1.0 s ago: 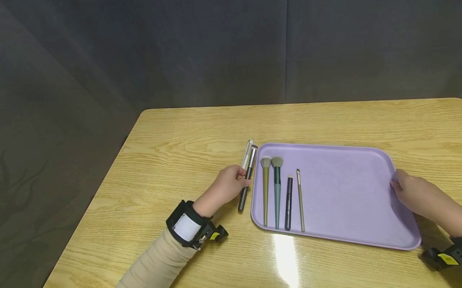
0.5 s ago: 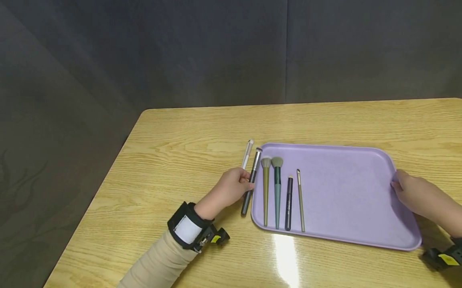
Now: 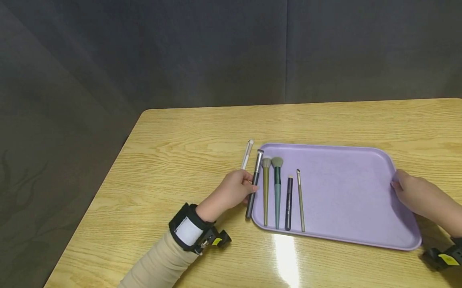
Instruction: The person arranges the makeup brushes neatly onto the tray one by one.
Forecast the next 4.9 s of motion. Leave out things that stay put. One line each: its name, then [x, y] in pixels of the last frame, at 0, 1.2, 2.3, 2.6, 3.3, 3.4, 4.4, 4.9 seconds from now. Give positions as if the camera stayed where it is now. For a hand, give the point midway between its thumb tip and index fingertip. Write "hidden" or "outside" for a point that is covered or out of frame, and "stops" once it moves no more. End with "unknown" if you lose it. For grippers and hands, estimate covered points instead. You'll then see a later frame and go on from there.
thick black brush with silver ferrule: [255, 184] [265, 187] [278, 192] [283, 192] [295, 194] [295, 194] [307, 197] [310, 200]
left hand: [256, 183] [265, 185] [277, 188] [283, 189] [293, 191] [294, 191] [304, 194] [307, 196]

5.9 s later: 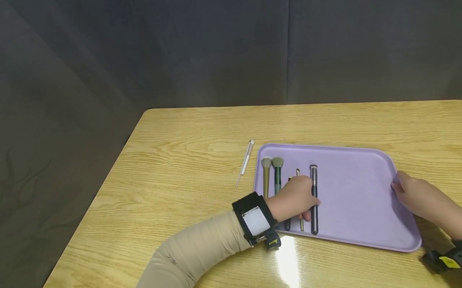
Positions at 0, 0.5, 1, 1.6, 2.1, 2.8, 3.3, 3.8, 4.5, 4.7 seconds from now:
left hand: [313, 200] [307, 192] [281, 178] [267, 172] [262, 171] [249, 165] [242, 169] stops

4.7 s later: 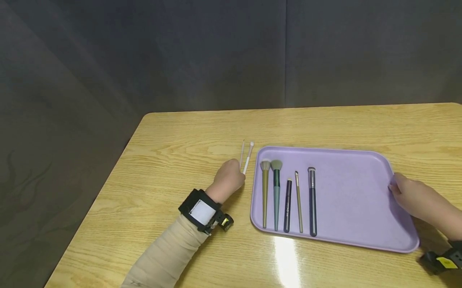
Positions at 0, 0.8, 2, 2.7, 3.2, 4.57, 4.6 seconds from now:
thin white angled brush: [240, 165] [246, 162] [268, 171] [279, 178] [288, 183] [309, 193] [310, 193]
left hand: [240, 174] [245, 170] [268, 180] [278, 187] [287, 192] [306, 199] [307, 199]

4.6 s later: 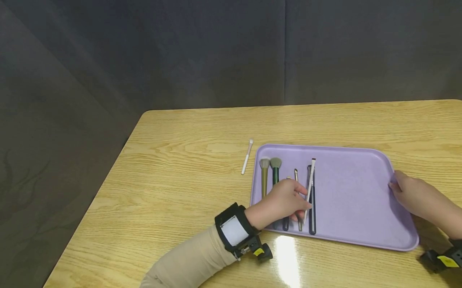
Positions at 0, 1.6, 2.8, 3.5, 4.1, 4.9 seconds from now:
thin white angled brush: [309, 191] [324, 198] stops
left hand: [306, 197] [323, 205] [319, 211] [282, 180] [255, 169] [249, 165]

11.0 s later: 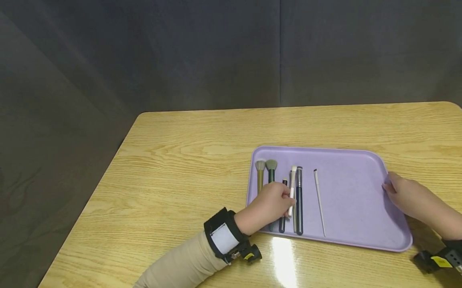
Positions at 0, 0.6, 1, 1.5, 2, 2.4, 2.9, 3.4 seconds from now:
short white fluffy brush: [292, 190] [298, 191] [303, 192] [309, 194] [317, 195] [322, 199] [328, 199] [333, 201]
left hand: [290, 200] [296, 202] [301, 202] [306, 203] [314, 205] [319, 207] [325, 206] [330, 211]

